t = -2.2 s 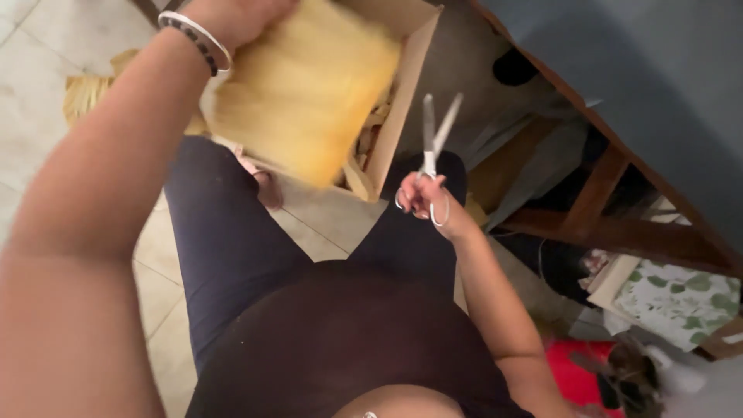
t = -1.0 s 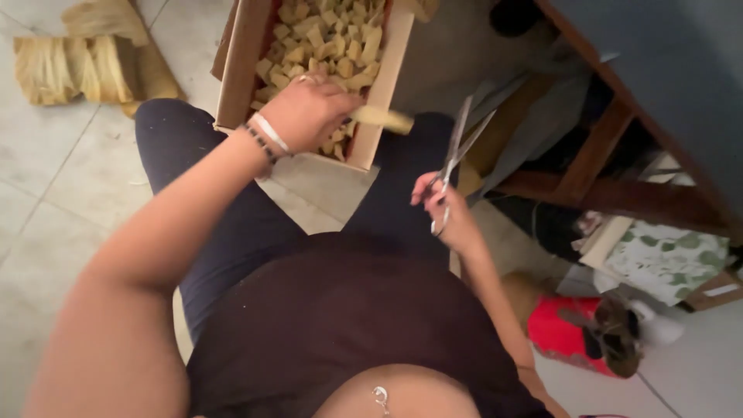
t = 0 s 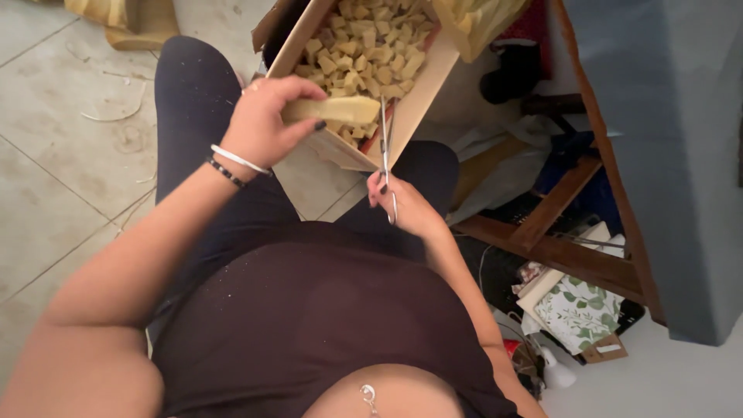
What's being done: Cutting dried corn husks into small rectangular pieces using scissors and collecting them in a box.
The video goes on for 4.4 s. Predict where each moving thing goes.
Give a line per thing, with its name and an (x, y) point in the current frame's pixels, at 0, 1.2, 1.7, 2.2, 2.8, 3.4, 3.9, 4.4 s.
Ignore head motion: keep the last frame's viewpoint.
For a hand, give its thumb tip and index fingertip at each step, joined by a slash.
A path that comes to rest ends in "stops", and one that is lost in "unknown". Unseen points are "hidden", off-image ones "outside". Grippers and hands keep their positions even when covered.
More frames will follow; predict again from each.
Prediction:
metal scissors: (385, 153) (380, 152) (377, 145) (369, 147) (374, 142) (370, 149) (363, 159) (368, 153)
narrow corn husk strip: (331, 110) (335, 98) (341, 112) (347, 116) (354, 119) (358, 122) (345, 114) (336, 108)
left hand: (319, 120)/(324, 99) (328, 107)/(334, 88) (338, 126)/(343, 101) (332, 114)/(351, 103) (350, 132)/(357, 109) (345, 115)/(361, 112) (340, 125)/(350, 107) (333, 125)/(340, 96)
right hand: (372, 183)/(373, 197) (370, 186)/(369, 197) (365, 173)/(369, 199) (362, 181)/(365, 195) (364, 172)/(362, 196) (362, 182)/(363, 192) (356, 186)/(353, 194) (354, 189)/(356, 190)

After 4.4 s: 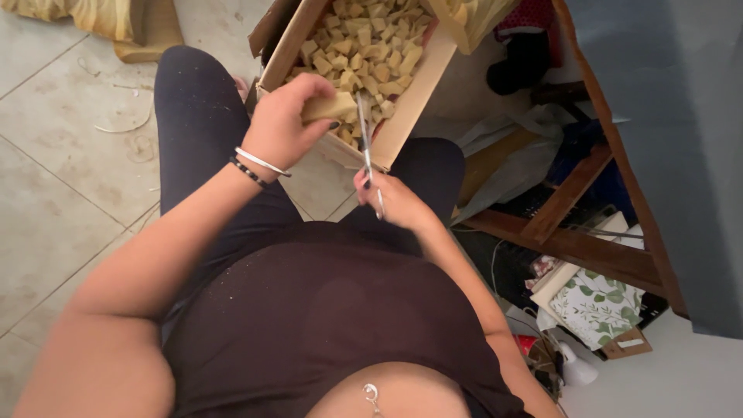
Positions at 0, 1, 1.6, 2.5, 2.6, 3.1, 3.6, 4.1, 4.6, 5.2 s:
metal scissors: (367, 151) (366, 140) (364, 143) (425, 160) (445, 172) (469, 186) (434, 169) (409, 183) (405, 172) (402, 181)
wide yellow corn husk sheet: (474, 19) (474, 19) (474, 19) (474, 19) (474, 19) outside (408, 49) (331, 115) (311, 109) (317, 136)
narrow corn husk strip: (330, 108) (340, 114) (344, 118) hidden hidden hidden hidden hidden hidden hidden
left hand: (330, 125)/(334, 96) (342, 120)/(347, 100) (346, 120)/(346, 99) (372, 78)/(372, 58) (399, 64)/(395, 44) outside (372, 8)/outside (356, 81)/(353, 50) (355, 57)/(346, 27) (370, 97)/(343, 69)
right hand: (355, 188)/(357, 189) (355, 172)/(360, 191) (354, 173)/(361, 194) (418, 182)/(401, 198) (441, 189)/(415, 201) (464, 194)/(439, 209) (412, 201)/(424, 197) (379, 216)/(413, 196) (384, 207)/(408, 203) (376, 210)/(407, 199)

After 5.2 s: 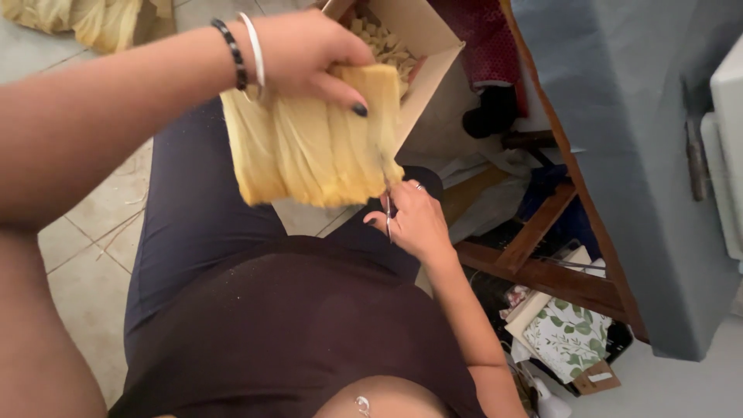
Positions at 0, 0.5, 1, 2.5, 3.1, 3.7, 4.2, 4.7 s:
metal scissors: (387, 192) (392, 174) (396, 188) (387, 153) (468, 201) (455, 201) (405, 194) (362, 163)
wide yellow corn husk sheet: (313, 137) (321, 136) (330, 146) (300, 128) (451, 47) (445, 56) stops
narrow corn husk strip: hidden hidden hidden (370, 141) (370, 141) (367, 139) (378, 116) (322, 129)
left hand: (364, 107)/(341, 82) (364, 101)/(365, 75) (378, 120)/(357, 99) (354, 81)/(323, 84) outside (374, 142)/(351, 131) (375, 133)/(370, 110) (327, 144)/(329, 126)
right hand: (362, 217)/(390, 210) (371, 208)/(394, 210) (370, 203)/(390, 194) (391, 173)/(381, 194) (477, 217)/(437, 221) (454, 209)/(420, 213) (391, 214)/(382, 213) (346, 191)/(349, 202)

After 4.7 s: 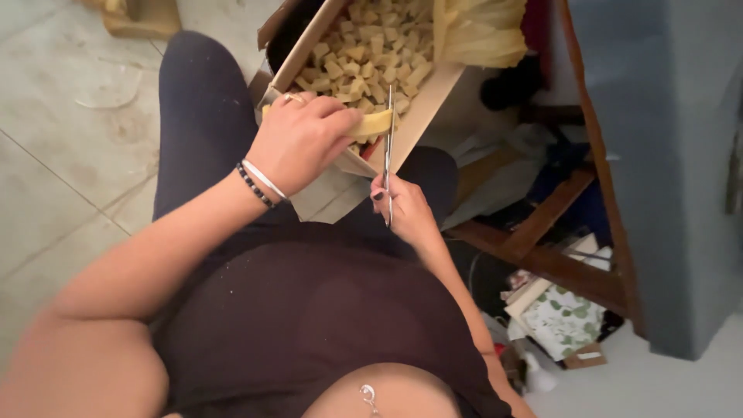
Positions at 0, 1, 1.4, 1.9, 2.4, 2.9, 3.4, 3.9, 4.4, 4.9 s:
metal scissors: (388, 157) (380, 157) (384, 160) (380, 155) (379, 158) (376, 168) (381, 152) (383, 151) (375, 159) (373, 166)
narrow corn husk strip: (348, 122) (348, 123) (345, 120) (351, 123) (355, 124) (354, 119) (348, 118) (362, 121) (365, 123) (358, 115)
left hand: (352, 138)/(355, 119) (339, 117)/(340, 125) (339, 119)/(336, 120) (356, 121)/(354, 117) (361, 133)/(358, 121) (362, 128)/(353, 110) (341, 128)/(339, 109) (350, 139)/(355, 116) (354, 137)/(360, 114) (361, 128)/(360, 102)
right hand: (370, 188)/(371, 196) (364, 191)/(380, 200) (382, 182)/(376, 206) (371, 184)/(371, 205) (363, 188)/(367, 193) (366, 191)/(367, 205) (371, 179)/(377, 210) (369, 177)/(372, 201) (362, 189)/(360, 195) (363, 191)/(365, 205)

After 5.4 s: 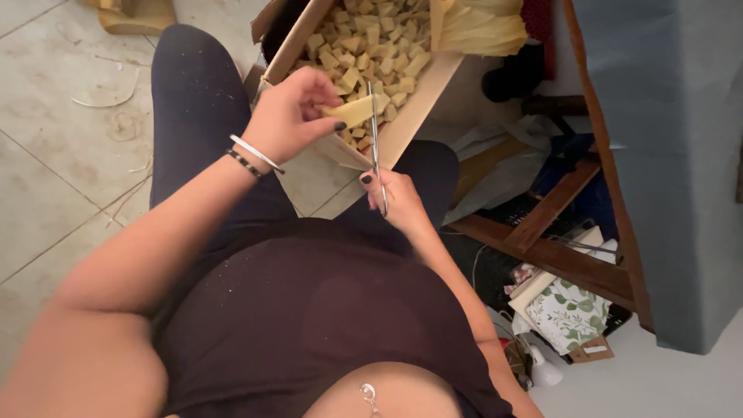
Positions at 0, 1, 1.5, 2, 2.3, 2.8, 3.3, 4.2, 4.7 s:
metal scissors: (375, 145) (373, 148) (371, 142) (367, 151) (369, 148) (452, 179) (463, 195) (401, 219) (377, 212)
wide yellow corn husk sheet: (478, 23) (478, 23) (478, 23) (478, 23) (478, 23) (478, 23) (478, 6) (331, 59) (344, 29)
narrow corn husk strip: (352, 111) (350, 114) (359, 114) (368, 112) hidden hidden hidden hidden hidden
left hand: (341, 123)/(334, 97) (332, 107)/(335, 94) (348, 117)/(349, 108) (351, 116)/(358, 103) (339, 105)/(346, 100) (423, 55)/(417, 32) (460, 21)/(442, 10) (286, 149)/(280, 95) (379, 139)/(375, 101)
right hand: (365, 172)/(372, 202) (364, 180)/(379, 200) (365, 173)/(370, 197) (357, 180)/(358, 191) (367, 178)/(367, 197) (451, 195)/(419, 207) (456, 203)/(437, 215) (375, 238)/(394, 216) (352, 228)/(366, 207)

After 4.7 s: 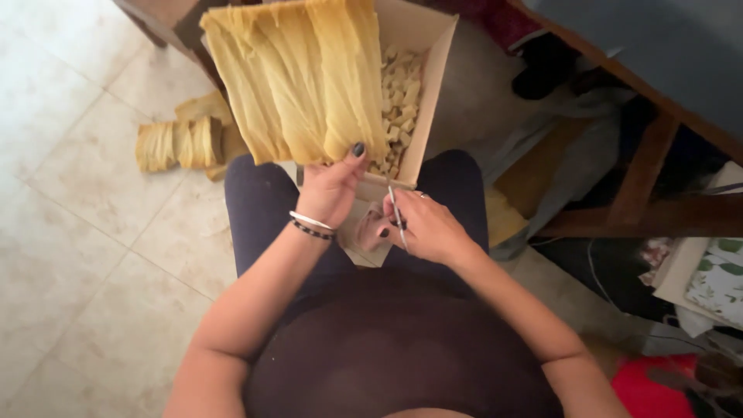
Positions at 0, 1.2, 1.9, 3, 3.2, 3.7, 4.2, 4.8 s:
metal scissors: (396, 212) (408, 171) (427, 222) (440, 216) (430, 189) (429, 192) (428, 173) (439, 208)
wide yellow corn husk sheet: (300, 81) (330, 108) (351, 188) (371, 204) (369, 198) (369, 209) (367, 201) (318, 119)
left hand: (361, 146)/(347, 120) (320, 153)/(300, 127) (366, 171)/(361, 140) (385, 183)/(383, 160) (381, 176)/(377, 154) (391, 188)/(388, 165) (387, 176)/(376, 159) (359, 121)/(363, 99)
right hand: (375, 231)/(389, 214) (395, 204)/(423, 206) (399, 230)/(430, 204) (431, 255)/(466, 209) (435, 234)/(473, 214) (434, 244)/(455, 193) (440, 232)/(464, 208) (428, 259)/(452, 243)

